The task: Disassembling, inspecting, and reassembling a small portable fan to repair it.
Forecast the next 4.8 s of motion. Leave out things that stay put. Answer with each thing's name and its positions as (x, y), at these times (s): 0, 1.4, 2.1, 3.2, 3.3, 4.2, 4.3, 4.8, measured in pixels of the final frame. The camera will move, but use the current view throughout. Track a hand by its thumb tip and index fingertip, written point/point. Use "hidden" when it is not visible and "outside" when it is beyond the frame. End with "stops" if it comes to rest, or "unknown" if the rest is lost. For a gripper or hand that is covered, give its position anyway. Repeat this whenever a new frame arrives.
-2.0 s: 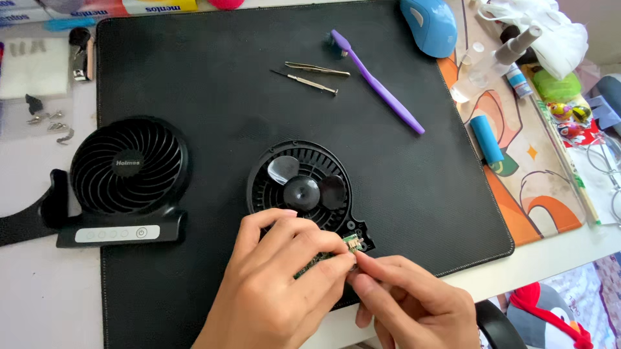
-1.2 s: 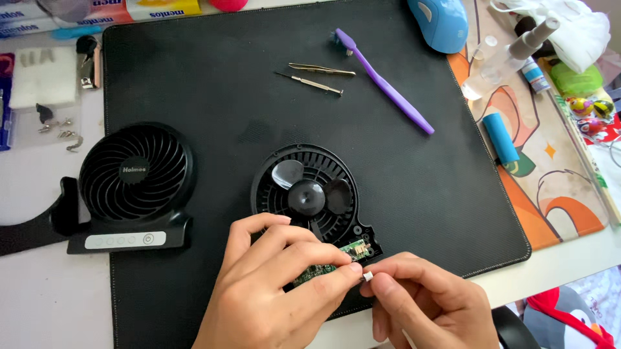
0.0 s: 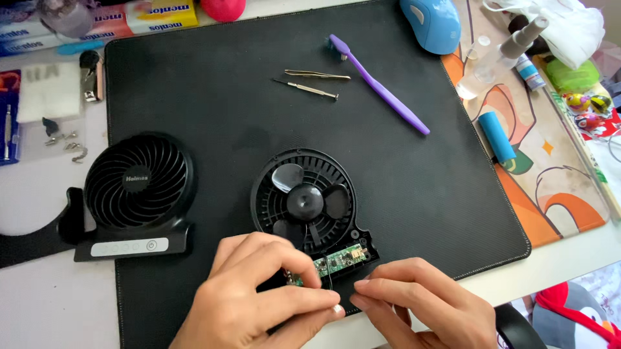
black fan housing with blades and circuit board: (308, 212) (299, 202) (305, 208) (305, 215) (304, 216) (328, 219) stops
left hand: (344, 303)/(335, 300) (325, 244)/(339, 256) (345, 258)/(346, 262) (346, 279)/(337, 284) (342, 281)/(333, 286) (307, 293)/(319, 295) (295, 296)/(311, 295) (299, 290)/(303, 298)
right hand: (355, 292)/(359, 288) (344, 280)/(368, 267) (369, 274)/(375, 271) (361, 272)/(353, 273) (356, 276)/(348, 273) (338, 289)/(339, 289) (330, 290)/(332, 293) (331, 291)/(326, 302)

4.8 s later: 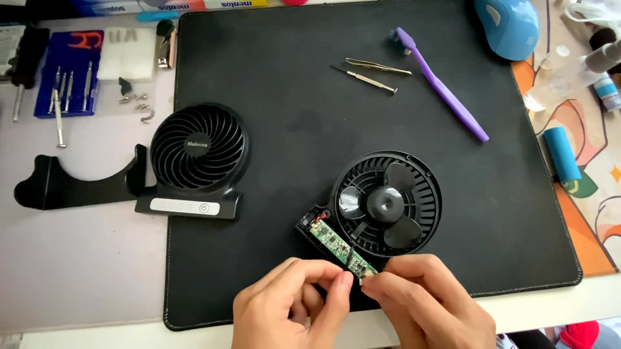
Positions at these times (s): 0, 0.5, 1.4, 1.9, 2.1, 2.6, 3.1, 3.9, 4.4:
left hand: (345, 272)/(346, 281) (342, 273)/(351, 275) (355, 287)/(353, 286) (352, 275)/(356, 287) (351, 278)/(359, 284) (352, 274)/(360, 278) (352, 274)/(360, 280) (357, 285)/(365, 277) (359, 277)/(360, 282)
right hand: (376, 279)/(369, 288) (361, 278)/(373, 281) (367, 277)/(367, 271) (373, 279)/(370, 273) (377, 278)/(369, 272) (378, 276)/(372, 272) (378, 276)/(370, 272) (375, 284)/(377, 283) (391, 273)/(382, 266)

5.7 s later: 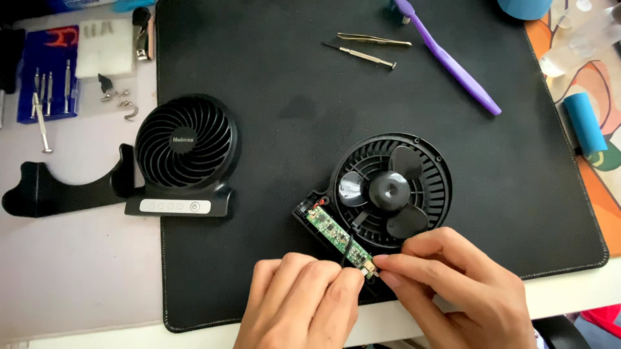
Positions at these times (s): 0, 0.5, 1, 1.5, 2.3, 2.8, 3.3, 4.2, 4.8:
black fan housing with blades and circuit board: (382, 200) (375, 209) (396, 206) (432, 252) (364, 230) (357, 236) (341, 233) (356, 250) (337, 221)
left hand: (343, 271)/(357, 275) (341, 278)/(331, 267) (366, 312)/(342, 226) (450, 302)/(442, 252) (364, 305)/(352, 202) (354, 297)/(341, 208) (343, 278)/(319, 218) (340, 282)/(329, 223) (321, 242)/(318, 192)
right hand: (386, 272)/(377, 265) (376, 277)/(387, 270) (459, 263)/(453, 267) (486, 292)/(470, 285) (412, 316)/(419, 303) (407, 340)/(393, 311) outside/(395, 322) (386, 268)/(387, 271) (369, 236)/(370, 245)

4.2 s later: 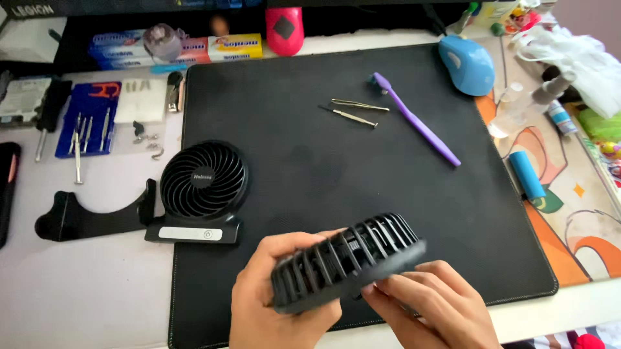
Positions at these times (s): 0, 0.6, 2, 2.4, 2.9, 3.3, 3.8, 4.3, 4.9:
black fan housing with blades and circuit board: (344, 266) (330, 245) (301, 203) stops
left hand: (332, 293)/(324, 243) (317, 264)/(315, 221) (304, 241)/(274, 177) (296, 236)/(272, 176) (295, 235)/(274, 177) (296, 236)/(273, 177) (298, 241)/(268, 179) (311, 242)/(278, 178) (310, 242)/(278, 179)
right hand: (369, 285)/(369, 285) (356, 260)/(356, 268) (331, 275)/(341, 271) (349, 243)/(345, 247) (349, 262)/(344, 261) (347, 245)/(342, 232) (341, 232)/(337, 233) (349, 247)/(327, 271) (340, 262)/(343, 263)

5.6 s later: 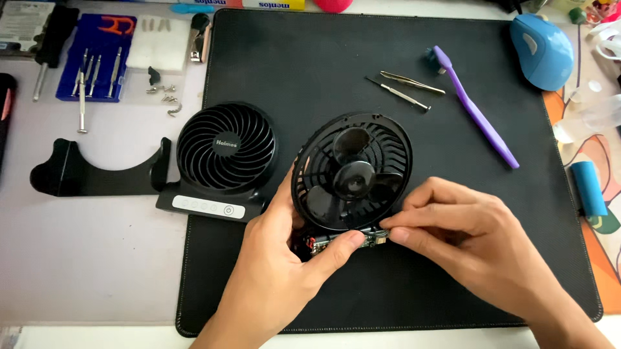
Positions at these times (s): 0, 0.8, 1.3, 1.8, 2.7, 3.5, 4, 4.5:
black fan housing with blades and circuit board: (350, 186) (350, 184) (350, 185) (348, 182) (351, 186) (358, 192) (373, 197) (376, 198)
left hand: (358, 237)/(324, 156) (356, 236)/(322, 153) (356, 237)/(310, 149) (354, 238)/(296, 151) (355, 239)/(294, 148) (356, 245)/(294, 150) (362, 247)/(305, 153) (362, 244)/(311, 155)
right hand: (395, 234)/(381, 229) (382, 224)/(385, 233) (384, 228)/(382, 233) (382, 226)/(382, 236) (381, 230)/(385, 238) (386, 228)/(390, 240) (397, 231)/(400, 238) (393, 280)/(387, 272)

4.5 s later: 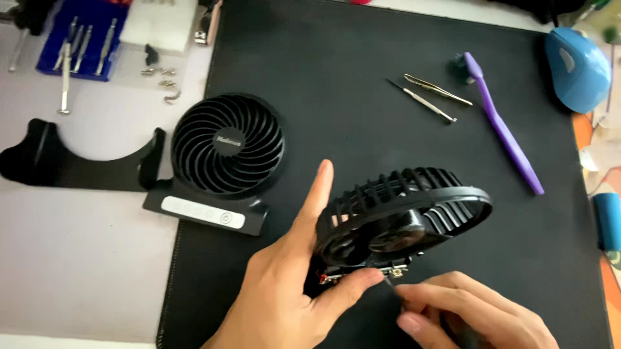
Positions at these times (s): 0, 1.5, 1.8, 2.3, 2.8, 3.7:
black fan housing with blades and circuit board: (396, 224) (379, 223) (381, 222) (381, 222) (379, 222) (381, 231)
left hand: (376, 275)/(324, 166) (357, 274)/(320, 166) (360, 274)/(319, 166) (361, 277)/(320, 166) (358, 276)/(324, 170) (362, 283)/(342, 200)
right hand: (402, 312)/(396, 301) (409, 303)/(391, 296) (412, 308)/(383, 315) (408, 313)/(411, 318) (416, 312)/(408, 314) (410, 282)/(412, 291)

